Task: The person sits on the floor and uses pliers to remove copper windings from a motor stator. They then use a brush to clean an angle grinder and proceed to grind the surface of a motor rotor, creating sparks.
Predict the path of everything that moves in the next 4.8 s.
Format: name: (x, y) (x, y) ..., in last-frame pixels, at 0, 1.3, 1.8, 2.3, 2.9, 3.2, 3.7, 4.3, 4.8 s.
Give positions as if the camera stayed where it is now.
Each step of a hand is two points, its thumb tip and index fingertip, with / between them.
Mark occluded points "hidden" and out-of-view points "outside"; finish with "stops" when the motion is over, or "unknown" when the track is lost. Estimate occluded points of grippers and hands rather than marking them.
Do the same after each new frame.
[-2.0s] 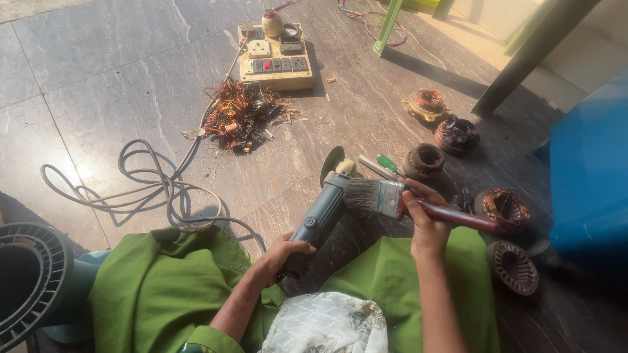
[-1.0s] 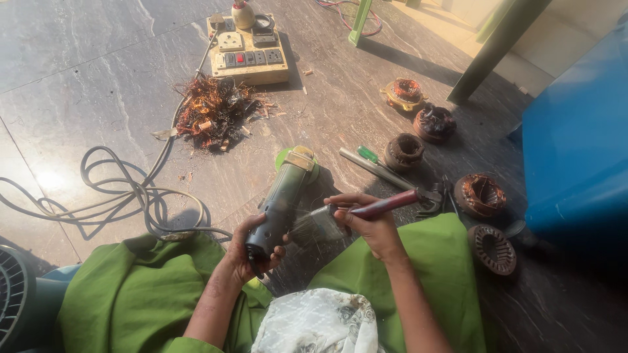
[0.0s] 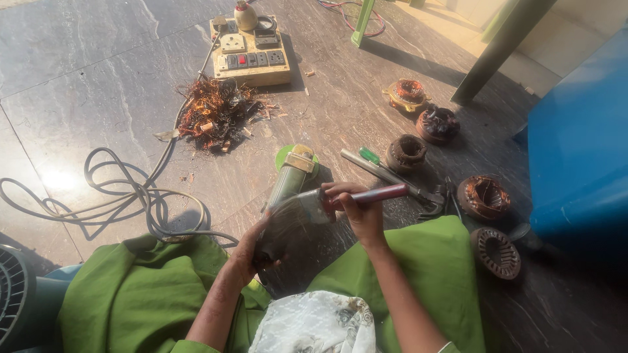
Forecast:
paintbrush with red handle: (334, 201) (339, 154) (348, 172) (455, 191) (442, 178) stops
small rusty stator with copper windings: (406, 153) (406, 153) (406, 153) (406, 153) (406, 153) (405, 152) (395, 150) (336, 202) (334, 202)
right hand: (348, 194)/(334, 191) (320, 154)/(323, 147) (353, 164)/(355, 158) (486, 190)/(484, 190) (407, 161)/(418, 155) (386, 161)/(398, 142) (402, 151)/(407, 145) (342, 196)/(342, 195) (346, 203)/(350, 192)

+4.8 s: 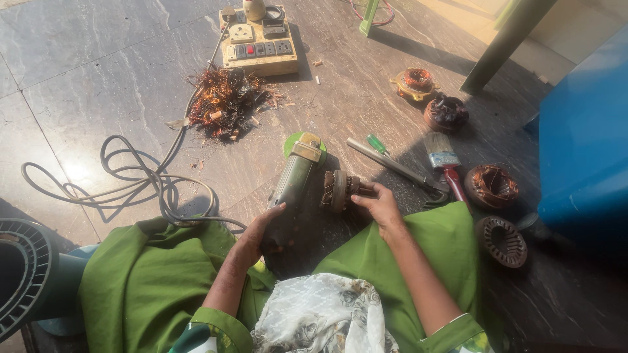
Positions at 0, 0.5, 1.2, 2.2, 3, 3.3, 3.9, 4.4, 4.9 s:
right hand: (353, 193)/(356, 182) (356, 184)/(367, 163) (391, 166)/(393, 173) (339, 197)/(355, 180) (339, 196)/(350, 183) (329, 200)/(337, 201) (336, 198)/(339, 197) (340, 216)/(356, 201) (352, 212)/(356, 206)

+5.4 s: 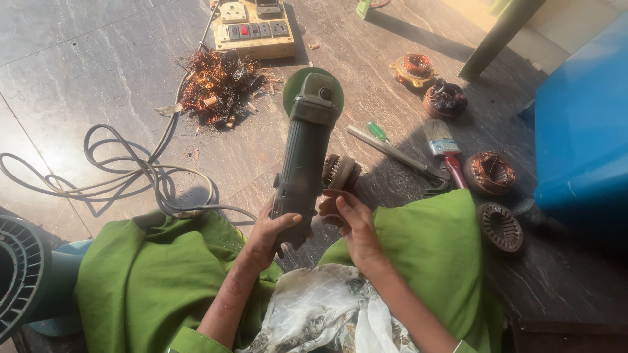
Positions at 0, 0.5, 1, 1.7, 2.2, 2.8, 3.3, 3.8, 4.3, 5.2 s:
angle grinder with green disc: (305, 157) (391, 205) (398, 201) (397, 195) (406, 222) (403, 218) (402, 219) (396, 215) (400, 207) (400, 200)
left hand: (299, 217)/(300, 199) (364, 262)/(364, 230) (371, 288)/(367, 240) (355, 265)/(342, 216) (333, 170)/(327, 163) (330, 190)/(328, 175) (335, 185)/(330, 177) (335, 193)/(322, 176) (381, 284)/(360, 225) (358, 267)/(358, 218)
right hand: (342, 197)/(328, 193) (398, 212)/(367, 192) (403, 235)/(373, 198) (405, 202)/(387, 182) (439, 219)/(402, 196) (438, 214)/(400, 193) (433, 214)/(395, 193) (428, 209)/(390, 189) (431, 205)/(392, 180) (420, 193)/(392, 177)

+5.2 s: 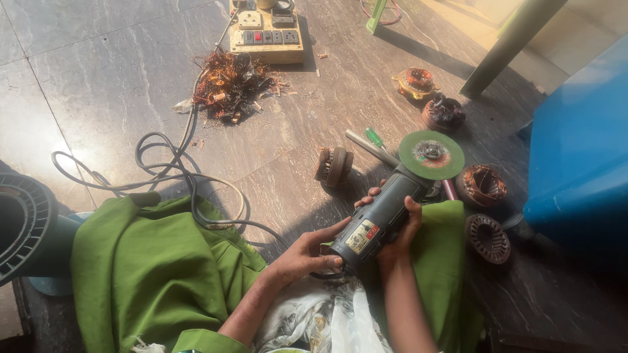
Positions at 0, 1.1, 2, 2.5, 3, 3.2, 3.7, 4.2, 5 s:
right hand: (410, 199)/(385, 182) (403, 197)/(375, 181) (403, 199)/(374, 184) (401, 200)/(373, 186) (400, 199)/(373, 185) (399, 199)/(372, 185) (400, 201)/(376, 185) stops

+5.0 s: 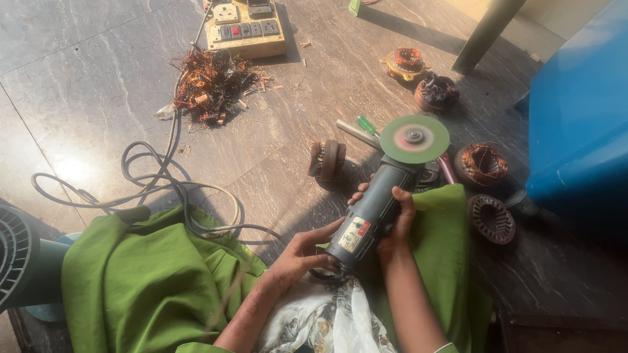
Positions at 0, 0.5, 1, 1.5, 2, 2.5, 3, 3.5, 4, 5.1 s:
small rusty stator with copper windings: (327, 160) (327, 160) (327, 160) (327, 160) (330, 164) (300, 174) (289, 175) (275, 171) (271, 164) (282, 181)
left hand: (333, 260)/(343, 219) (360, 255)/(347, 223) (373, 259)/(343, 224) (355, 236)/(343, 215) (317, 169)/(314, 165) (288, 176)/(294, 180) (281, 172)/(279, 174) (289, 193)/(284, 182) (271, 181)/(275, 175) (294, 192)/(278, 183)
right hand: (397, 190)/(374, 178) (407, 193)/(379, 172) (393, 189)/(365, 167) (388, 200)/(371, 181) (385, 203)/(369, 192) (383, 203)/(370, 185) (383, 203)/(371, 183) (387, 200)/(374, 181) (388, 200)/(373, 184) (384, 198)/(370, 185)

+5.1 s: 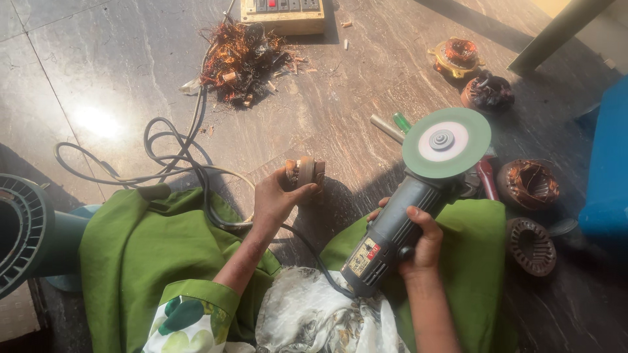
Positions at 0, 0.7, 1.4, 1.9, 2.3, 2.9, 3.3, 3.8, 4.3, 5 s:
angle grinder with green disc: (405, 208) (396, 211) (375, 205) (373, 198) (364, 196) stops
small rusty stator with copper windings: (305, 176) (306, 170) (314, 161) (316, 158) (315, 158) stops
left hand: (315, 186)/(300, 174) (317, 184)/(299, 173) (316, 157)/(305, 152) (311, 153)/(315, 155) (303, 160)/(301, 159) (305, 155)/(303, 153) stops
right hand: (413, 210)/(397, 190) (404, 210)/(378, 205) (364, 204)/(361, 195) (363, 201)/(361, 191) (354, 199)/(354, 191) stops

